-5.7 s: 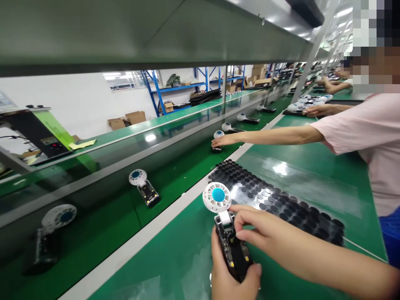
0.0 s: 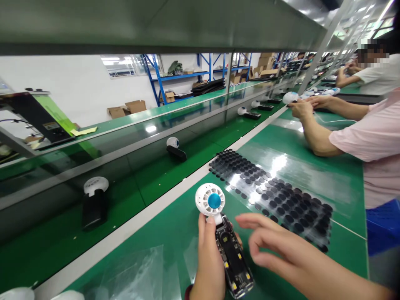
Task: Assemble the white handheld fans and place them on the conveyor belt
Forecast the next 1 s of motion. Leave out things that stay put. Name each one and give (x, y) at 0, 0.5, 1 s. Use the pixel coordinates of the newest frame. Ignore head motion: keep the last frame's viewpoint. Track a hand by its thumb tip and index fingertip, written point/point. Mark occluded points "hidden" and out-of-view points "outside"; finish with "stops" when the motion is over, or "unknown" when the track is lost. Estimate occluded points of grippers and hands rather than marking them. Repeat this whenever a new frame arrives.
right hand: (253, 260)/(262, 273) (229, 232)/(231, 239) (228, 232)/(230, 240)

